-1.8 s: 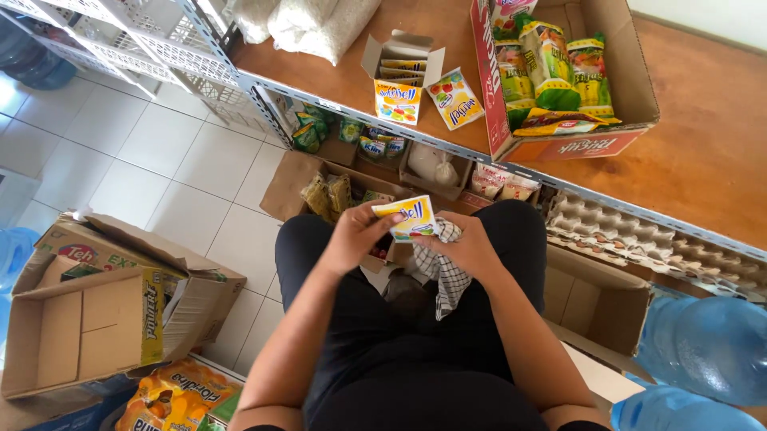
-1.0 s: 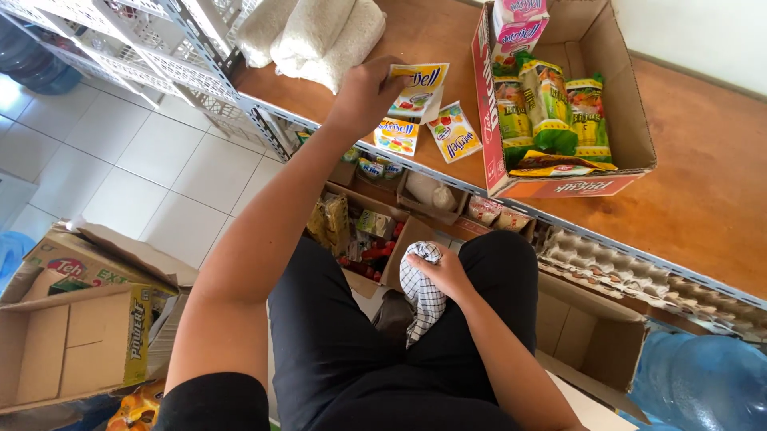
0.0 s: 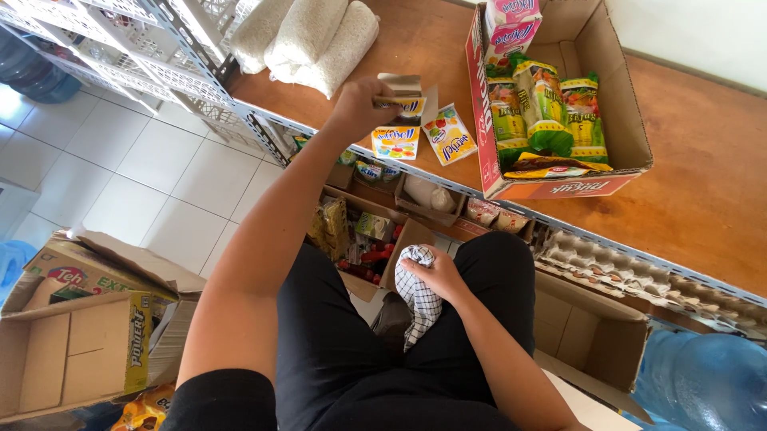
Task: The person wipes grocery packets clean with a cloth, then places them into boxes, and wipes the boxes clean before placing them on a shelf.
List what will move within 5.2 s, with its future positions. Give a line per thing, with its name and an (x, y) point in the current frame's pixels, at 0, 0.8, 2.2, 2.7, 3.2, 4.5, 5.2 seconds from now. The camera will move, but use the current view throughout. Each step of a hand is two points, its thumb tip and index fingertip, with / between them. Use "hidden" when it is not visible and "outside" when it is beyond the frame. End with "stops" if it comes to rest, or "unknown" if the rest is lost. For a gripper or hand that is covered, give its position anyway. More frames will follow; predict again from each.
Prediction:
white checkered cloth: (417, 293) (416, 295) (413, 296) (416, 283) (464, 237) (435, 331) (425, 283)
yellow Nutrijell sachet: (449, 135) (449, 135) (438, 138) (444, 151) (407, 237) (415, 262) (414, 238)
left hand: (398, 111)/(390, 102) (390, 123)/(402, 87) (450, 167)/(445, 139) (434, 159)/(441, 144) (394, 247)/(415, 231) (391, 258)/(392, 237) (400, 268)/(423, 244)
right hand: (405, 263)/(407, 259) (403, 263)/(407, 255) (400, 266)/(403, 263) (418, 249)/(419, 254) (421, 260)/(430, 226) (432, 284)/(427, 270) (423, 275)/(434, 240)

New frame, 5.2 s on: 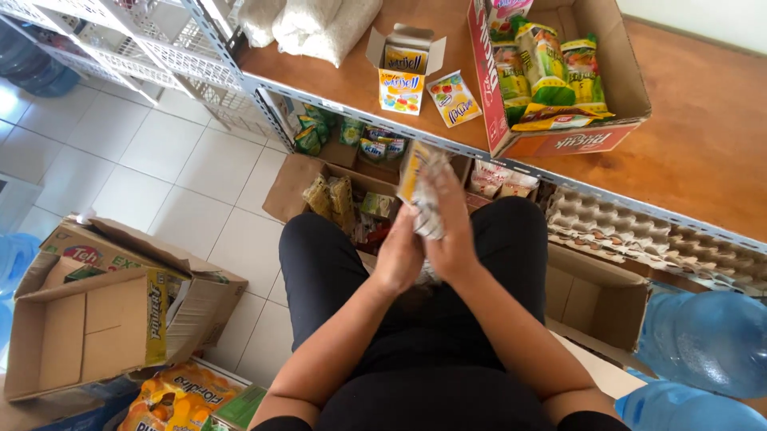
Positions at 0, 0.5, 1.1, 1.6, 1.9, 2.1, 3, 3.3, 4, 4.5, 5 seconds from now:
white checkered cloth: (429, 215) (436, 236) (432, 243) (423, 231) (418, 231) (419, 232) (416, 232) (414, 231) (413, 234) (410, 238) (409, 243)
yellow and white Nutrijell box: (404, 75) (404, 75) (404, 75) (404, 75) (404, 75) (404, 75) (392, 80) (395, 76) (397, 68) (404, 56) (404, 56)
yellow Nutrijell sachet: (416, 175) (398, 177) (388, 186) (398, 26) (387, 43) (384, 43) (395, 66) hidden hidden hidden hidden
yellow Nutrijell sachet: (454, 98) (454, 98) (454, 98) (454, 98) (454, 98) (454, 98) (454, 98) (454, 98) (454, 98) (454, 98) (433, 104)
left hand: (404, 206)/(424, 187) (391, 197)/(404, 183) (371, 189)/(381, 185) (386, 25)/(381, 15) (378, 40)/(371, 28) (374, 43)/(366, 29) (380, 66)/(390, 42) (380, 65)/(385, 57) (377, 69)/(383, 62) (390, 58)/(393, 40) (435, 141)/(434, 119)
right hand: (427, 208)/(436, 173) (445, 240)/(440, 220) (456, 188)/(440, 189) (435, 196)/(426, 196) (429, 196)/(422, 197) (427, 197)/(421, 200) (422, 200)/(413, 203) (421, 200)/(412, 203) (417, 203)/(409, 202) (415, 207)/(407, 208) (411, 211)/(410, 213)

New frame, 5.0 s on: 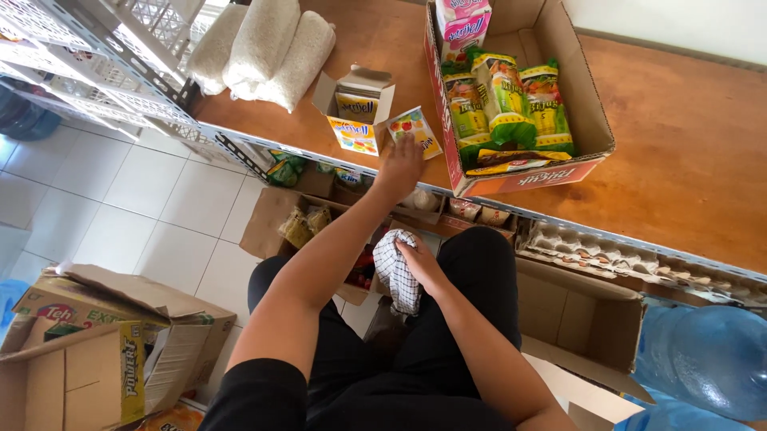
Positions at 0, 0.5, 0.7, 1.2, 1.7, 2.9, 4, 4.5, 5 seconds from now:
white checkered cloth: (397, 269) (415, 244) (460, 214) (402, 219) (410, 267) (407, 276) (426, 270) stops
yellow and white Nutrijell box: (358, 117) (358, 117) (358, 117) (358, 117) (358, 117) (358, 117) (358, 117) (386, 96) (386, 98)
yellow Nutrijell sachet: (415, 132) (398, 178) (380, 207) (418, 242) (403, 212) (373, 222) (375, 74) (377, 89) (384, 86)
left hand: (420, 165)/(418, 143) (373, 175)/(373, 178) (354, 202)/(355, 206) (400, 249)/(398, 258) (351, 230)/(360, 207) (351, 223)/(374, 219) (358, 71)/(352, 60) (360, 89)/(362, 79) (366, 81)/(366, 59)
right hand: (397, 238)/(398, 237) (436, 219)/(433, 219) (481, 216)/(487, 201) (439, 198)/(417, 220) (416, 244)/(420, 221) (413, 242)/(407, 226) (409, 236)/(407, 232) stops

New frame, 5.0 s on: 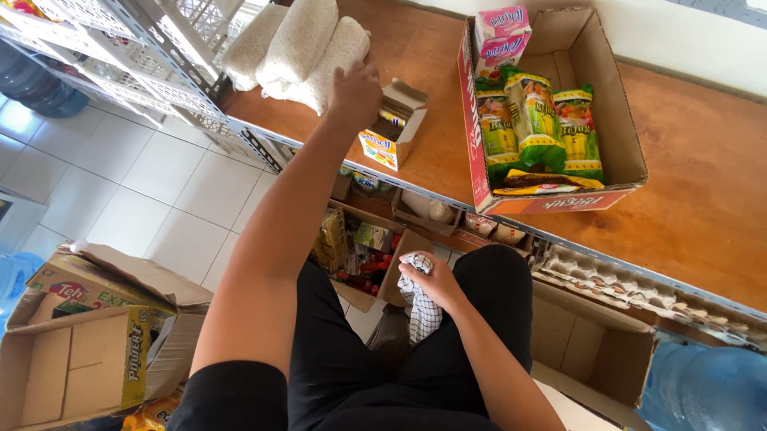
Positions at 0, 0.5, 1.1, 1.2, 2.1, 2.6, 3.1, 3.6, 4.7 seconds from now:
white checkered cloth: (421, 299) (423, 300) (420, 302) (420, 302) (414, 286) (423, 282) (402, 334) (404, 336) (448, 344)
yellow and white Nutrijell box: (388, 132) (390, 133) (385, 134) (386, 134) (380, 129) (393, 201) (427, 276) (436, 272) (383, 314)
left hand: (372, 109)/(373, 89) (379, 116)/(393, 102) (381, 112)/(383, 102) (381, 114)/(383, 105) (417, 160)/(350, 127) (414, 234)/(368, 196) (446, 334)/(385, 279) (447, 332)/(388, 287) (387, 334)/(350, 289)
right hand: (403, 268)/(401, 263) (401, 268)/(401, 263) (399, 270)/(398, 264) (398, 271)/(398, 265) (420, 247)/(411, 247) (442, 242)/(442, 224) (457, 295)/(429, 265) (465, 308)/(433, 266) (449, 297)/(443, 277)

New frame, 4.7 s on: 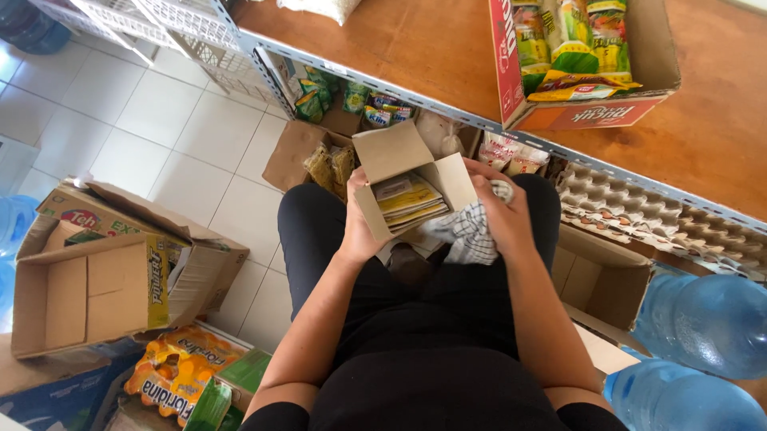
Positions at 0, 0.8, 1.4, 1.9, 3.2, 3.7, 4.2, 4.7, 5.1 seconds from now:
white checkered cloth: (472, 227) (493, 216) (443, 243) (443, 239) (463, 241) (493, 243) (499, 229) (516, 234) (499, 220)
yellow and white Nutrijell box: (410, 198) (412, 184) (386, 171) (402, 200) (425, 179) (432, 222) (437, 238) stops
left hand: (415, 216)/(380, 169) (414, 209)/(390, 173) (376, 202)/(372, 160) (355, 189)/(391, 188) (403, 194)/(387, 147) (423, 239)/(409, 201) (427, 249)/(419, 203) (428, 240)/(415, 190) (424, 235)/(415, 189)
right hand: (475, 180)/(467, 165) (510, 194)/(511, 156) (457, 242)/(447, 219) (457, 219)/(465, 189) (453, 201)/(464, 151) (489, 223)/(467, 201) (487, 199)/(490, 179) (483, 235)/(465, 201) (502, 220)/(465, 201)

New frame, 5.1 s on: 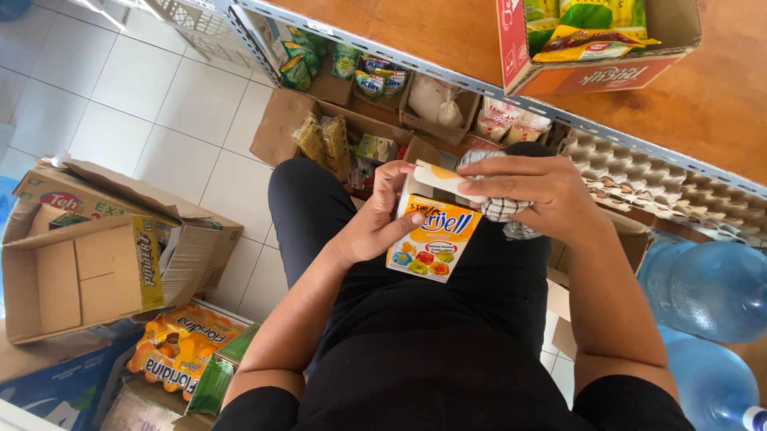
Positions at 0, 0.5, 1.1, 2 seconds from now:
right hand: (506, 204)/(468, 184) (524, 201)/(479, 188) (507, 207)/(468, 199) (513, 210)/(471, 203)

